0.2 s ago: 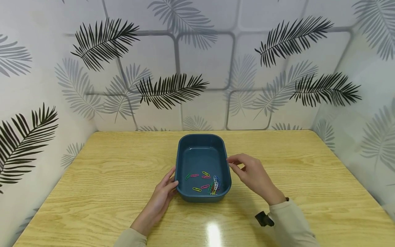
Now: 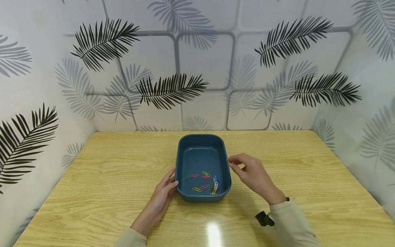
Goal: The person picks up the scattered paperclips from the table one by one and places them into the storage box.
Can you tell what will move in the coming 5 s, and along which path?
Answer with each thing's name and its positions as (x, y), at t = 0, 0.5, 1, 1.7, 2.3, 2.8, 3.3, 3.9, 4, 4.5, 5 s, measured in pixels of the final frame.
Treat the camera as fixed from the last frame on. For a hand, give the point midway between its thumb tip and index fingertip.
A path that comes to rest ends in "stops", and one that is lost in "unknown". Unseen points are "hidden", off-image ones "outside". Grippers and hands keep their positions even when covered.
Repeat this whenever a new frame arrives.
blue paperclip: hidden (250, 183) (250, 183) (252, 183) (253, 182) (247, 171) (239, 167) (228, 168) (225, 171) (223, 171) (220, 189)
right hand: (228, 161) (232, 160) (246, 172) (250, 177) (250, 177) (244, 169) (236, 164) (226, 167) (225, 168) (223, 169) (225, 166)

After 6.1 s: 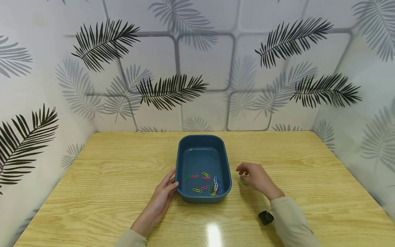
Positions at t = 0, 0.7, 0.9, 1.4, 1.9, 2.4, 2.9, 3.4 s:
green paperclip: (244, 183) (243, 183) (243, 181) (241, 175) (235, 170) (227, 171) (221, 175) hidden
right hand: (237, 170) (242, 178) (242, 176) (238, 171) (233, 166) (227, 168) (220, 172) unknown

